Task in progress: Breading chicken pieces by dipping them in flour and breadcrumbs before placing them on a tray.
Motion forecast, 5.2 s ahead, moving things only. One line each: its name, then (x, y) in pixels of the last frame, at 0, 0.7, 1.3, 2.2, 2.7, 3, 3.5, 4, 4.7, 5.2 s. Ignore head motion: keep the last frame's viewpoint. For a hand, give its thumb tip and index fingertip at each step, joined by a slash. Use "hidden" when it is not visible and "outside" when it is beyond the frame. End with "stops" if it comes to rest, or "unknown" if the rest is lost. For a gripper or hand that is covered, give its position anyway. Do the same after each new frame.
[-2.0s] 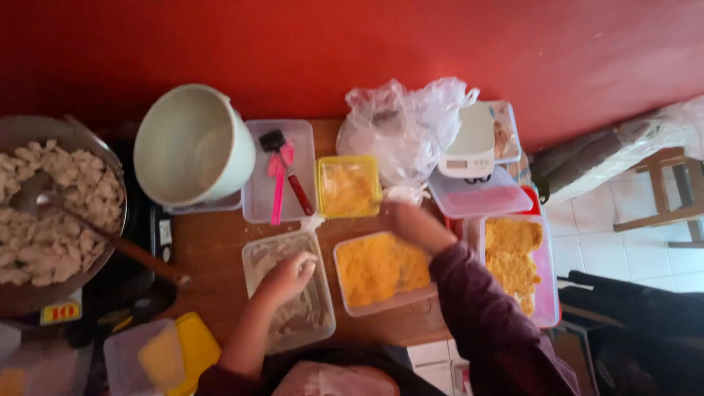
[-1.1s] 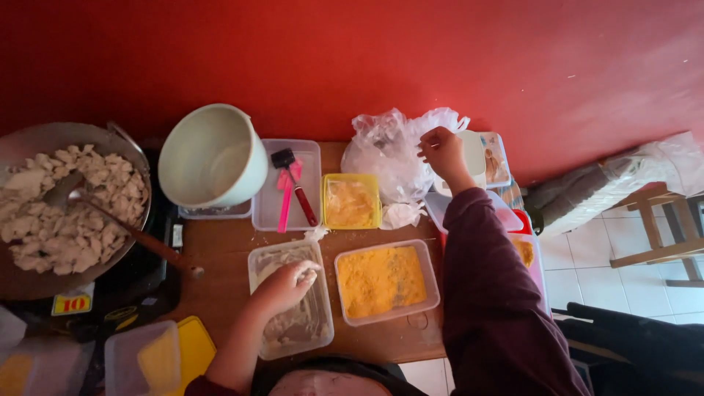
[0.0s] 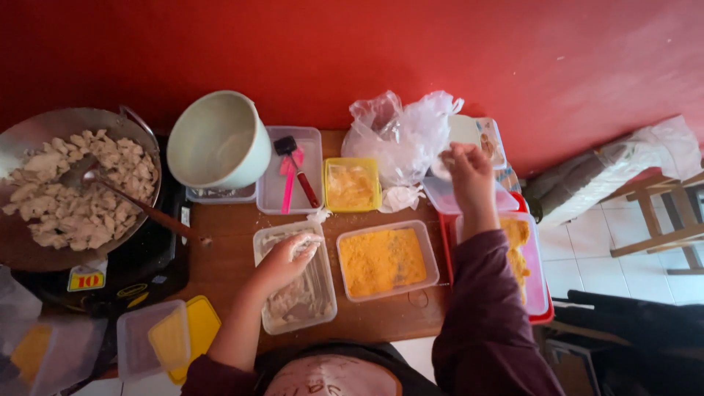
flattened chicken piece: hidden hidden hidden hidden hidden hidden hidden hidden (235, 289) (286, 264)
thin clear plastic sheet: (442, 166) (345, 250) outside (85, 332) (77, 345) (106, 328) (121, 321) (34, 347) (34, 347) hidden
left hand: (316, 250)/(321, 240) (221, 291)/(231, 273) outside outside outside outside outside outside (217, 319)/(233, 309) (294, 267)/(290, 266)
right hand: (455, 150)/(454, 147) (345, 263)/(346, 257) outside (85, 356)/(83, 318) (104, 358)/(60, 337) (144, 347)/(97, 354) (155, 332)/(115, 340) outside (320, 293)/(326, 295) (381, 277)/(379, 271)

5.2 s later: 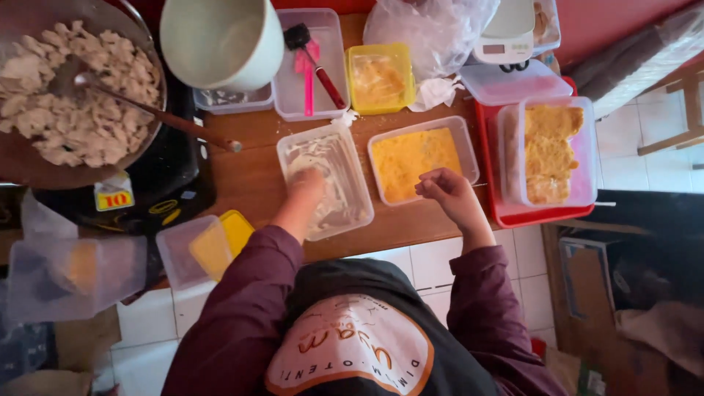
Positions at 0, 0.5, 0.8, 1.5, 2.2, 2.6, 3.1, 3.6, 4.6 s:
flattened chicken piece: (310, 181) (315, 189) (319, 174) (320, 172) (335, 204) (322, 205) (325, 215) (343, 198) (415, 154)
left hand: (318, 184)/(314, 183) (320, 196)/(308, 188) (328, 171)/(317, 168) (328, 170)/(319, 160) (365, 211)/(362, 214) (340, 213)/(335, 217) (340, 216)/(335, 211) (354, 191)/(352, 187) (441, 170)/(449, 152)
right hand: (424, 182)/(421, 177) (437, 164)/(429, 161) (431, 167)/(424, 164) (370, 182)/(369, 174) (367, 181)/(370, 174) (369, 179)/(370, 171) (368, 180)/(369, 171) (418, 168)/(415, 158) (468, 164)/(467, 169)

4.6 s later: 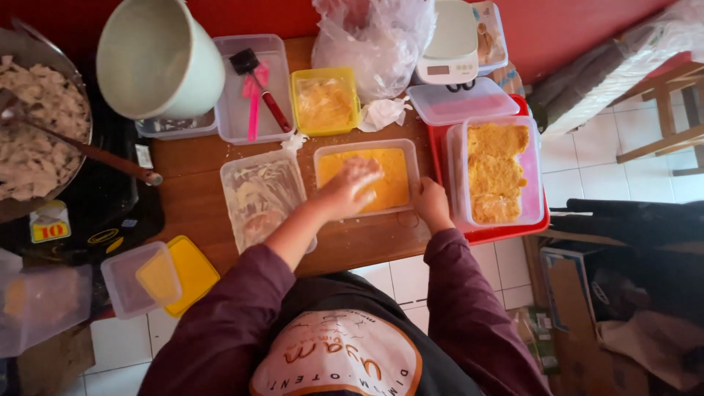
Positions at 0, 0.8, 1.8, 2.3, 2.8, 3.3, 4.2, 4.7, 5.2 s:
flattened chicken piece: (262, 225) hidden (260, 197) (266, 194) (274, 182) (278, 181) (274, 185) (270, 184) (270, 191)
left hand: (374, 194)/(381, 176) (273, 181)/(271, 169) (275, 211)/(271, 207) (267, 211)/(272, 202) (272, 185)/(271, 174) (274, 186)/(270, 174) (270, 184)/(272, 177) (261, 181)/(260, 174) (272, 204)/(269, 190)
right hand: (416, 184)/(418, 188) (424, 183)/(425, 184) (316, 227)/(323, 228) (313, 233)/(326, 232) (314, 213)/(319, 212) (316, 210)/(319, 206) (338, 204)/(336, 194) (339, 208)/(335, 198) (335, 211)/(331, 199)

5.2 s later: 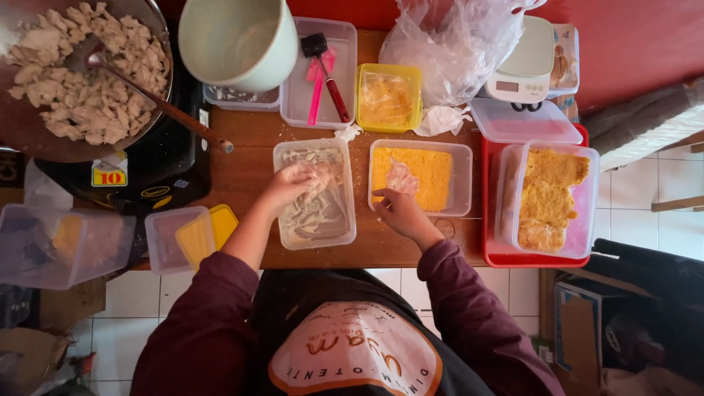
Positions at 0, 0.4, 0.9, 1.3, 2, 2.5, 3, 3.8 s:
left hand: (316, 189)/(315, 174) (344, 221)/(344, 203) (317, 197)/(308, 180) (339, 231)/(322, 222) (323, 214)/(332, 220) (332, 195)/(338, 216) (420, 184)/(421, 176) (404, 193)/(400, 188)
right hand: (377, 207)/(373, 195) (364, 204)/(361, 195) (350, 169)/(358, 147) (355, 166)/(358, 149) (352, 172)/(355, 160) (349, 168)/(353, 165) (478, 188)/(467, 184) (459, 198)/(455, 189)

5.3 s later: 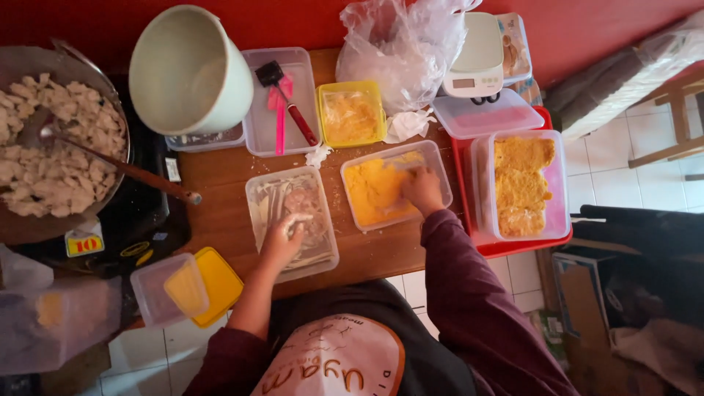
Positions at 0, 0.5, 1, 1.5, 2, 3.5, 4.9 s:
left hand: (305, 227)/(306, 218) (297, 228)/(304, 221) (292, 224)/(300, 216) (309, 218)/(309, 207) (316, 218)/(318, 207) (300, 221)/(303, 212) (296, 217)/(302, 208)
right hand: (405, 180)/(412, 171) (354, 187)/(368, 167) (379, 192)/(376, 181) (367, 198)/(372, 197) (378, 189)/(382, 168) (368, 200)/(374, 203) (386, 185)/(400, 176)

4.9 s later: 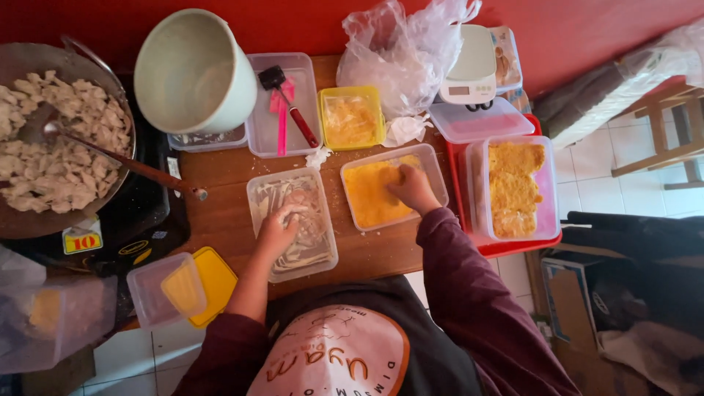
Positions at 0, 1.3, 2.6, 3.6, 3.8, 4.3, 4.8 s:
flattened chicken piece: (380, 191) (375, 192) (391, 182) (411, 182) stops
left hand: (298, 217)/(304, 209) (299, 218)/(308, 209) (309, 224)/(310, 214) (313, 222)/(317, 211) (307, 214)/(307, 204) (296, 204)/(298, 194) (300, 220)/(283, 218)
right hand: (385, 188)/(398, 179) (359, 193)/(364, 191) (391, 180)/(391, 170) (398, 205)/(387, 192) (452, 199)/(443, 182) (450, 159)/(448, 157) (381, 193)/(368, 185)

